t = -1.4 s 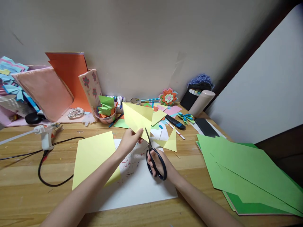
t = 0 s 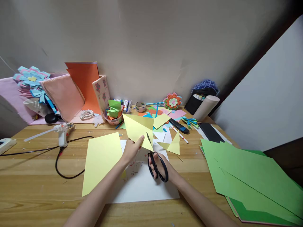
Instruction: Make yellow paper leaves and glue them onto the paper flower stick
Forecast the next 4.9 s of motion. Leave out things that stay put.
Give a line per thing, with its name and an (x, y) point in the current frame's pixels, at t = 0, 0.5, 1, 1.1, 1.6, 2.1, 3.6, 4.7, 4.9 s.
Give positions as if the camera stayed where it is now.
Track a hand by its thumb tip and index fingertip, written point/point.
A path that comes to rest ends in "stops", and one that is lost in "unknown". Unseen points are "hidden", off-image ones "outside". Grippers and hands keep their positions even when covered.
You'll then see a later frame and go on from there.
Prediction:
folded yellow paper leaf: (140, 128) (138, 130) (140, 130) (140, 129) (141, 131) stops
left hand: (144, 136)/(143, 143) (141, 138)/(142, 135) (143, 136)/(145, 135) (144, 135)/(144, 132) (144, 137)/(144, 133) (144, 137)/(146, 138) (146, 139)/(147, 135) (146, 139)/(146, 136) (145, 138)/(143, 133)
right hand: (154, 153)/(148, 162) (153, 153)/(146, 164) (151, 151)/(149, 162) (153, 150)/(149, 161) (154, 149)/(149, 161) (154, 148)/(149, 161) (154, 147)/(151, 159) (159, 148)/(150, 161) (159, 147)/(150, 162)

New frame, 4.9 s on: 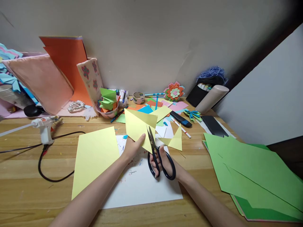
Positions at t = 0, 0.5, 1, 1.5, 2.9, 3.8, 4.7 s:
folded yellow paper leaf: (141, 127) (134, 125) (138, 126) (136, 126) (138, 127) (140, 128) (141, 129)
left hand: (145, 134)/(142, 128) (140, 132)/(137, 125) (143, 133)/(141, 129) (142, 132)/(140, 128) (144, 134)/(142, 129) (145, 135)/(143, 130) (146, 135)/(146, 131)
right hand: (162, 145)/(150, 160) (157, 150)/(149, 166) stops

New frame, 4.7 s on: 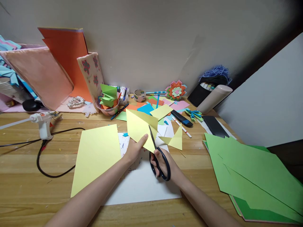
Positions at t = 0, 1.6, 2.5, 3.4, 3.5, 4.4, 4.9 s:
black scissors: (156, 151) (157, 151) (159, 149) (164, 142) stops
folded yellow paper leaf: (142, 127) (143, 127) (147, 121) (155, 118) stops
left hand: (147, 134)/(146, 130) (148, 135)/(149, 137) (145, 127)/(144, 127) (155, 127)/(151, 130) stops
right hand: (155, 149)/(151, 159) (155, 148)/(152, 159) (164, 141)/(151, 155) (170, 138)/(156, 148) stops

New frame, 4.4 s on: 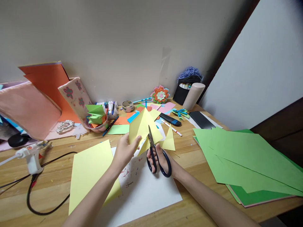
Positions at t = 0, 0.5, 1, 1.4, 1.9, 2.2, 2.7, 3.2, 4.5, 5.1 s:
black scissors: (153, 148) (153, 148) (154, 147) (154, 147) (150, 155) (154, 148) (156, 145) (156, 144) stops
folded yellow paper leaf: (141, 127) (141, 127) (141, 127) (141, 126) (135, 124) (141, 129) (143, 131) (144, 131) stops
left hand: (141, 136)/(140, 139) (142, 136)/(141, 139) (143, 136)/(141, 141) (144, 135)/(142, 140) (133, 134)/(132, 139) (139, 138)/(138, 142) (146, 139)/(142, 144) (146, 140)/(143, 146) (147, 139)/(143, 147) (149, 140)/(144, 148)
right hand: (157, 144)/(148, 157) (157, 144)/(148, 157) (154, 147)/(150, 158) (151, 148)/(152, 158) (154, 145)/(145, 165) (158, 136)/(147, 158) (159, 140)/(150, 153) (159, 141)/(152, 153) (156, 142)/(152, 153) (158, 141)/(152, 152)

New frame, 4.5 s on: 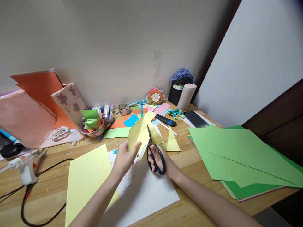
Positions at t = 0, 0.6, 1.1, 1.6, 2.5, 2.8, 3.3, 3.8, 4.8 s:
black scissors: (152, 146) (153, 144) (154, 143) (154, 143) (157, 142) (158, 142) (159, 140) (165, 131) (177, 133)
folded yellow paper leaf: (139, 134) (140, 134) (141, 136) (142, 136) (145, 138) (145, 139) (148, 139) (139, 136) (125, 148)
yellow paper offcut: hidden hidden hidden hidden hidden hidden hidden (156, 147) (162, 138)
left hand: (142, 142)/(138, 149) (143, 143)/(139, 151) (144, 143)/(141, 150) (146, 143)/(142, 151) (148, 146)/(145, 152) (149, 147)/(146, 154) (150, 148)/(148, 154) (141, 142)/(138, 148) (159, 145)/(157, 145)
right hand: (151, 144)/(148, 155) (153, 142)/(148, 154) (152, 142)/(149, 153) (152, 142)/(151, 152) (154, 138)/(154, 152) (155, 138)/(154, 152) (158, 136)/(154, 150) (164, 126)/(161, 137) (176, 142)/(180, 138)

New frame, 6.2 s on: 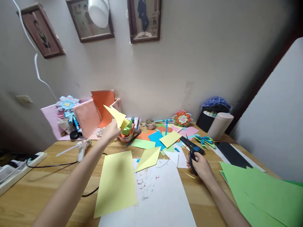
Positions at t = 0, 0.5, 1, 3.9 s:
black scissors: (192, 154) (171, 158) (177, 156) hidden
right hand: (187, 156)/(189, 158) (164, 148)/(164, 146) (133, 140)/(132, 141) unknown

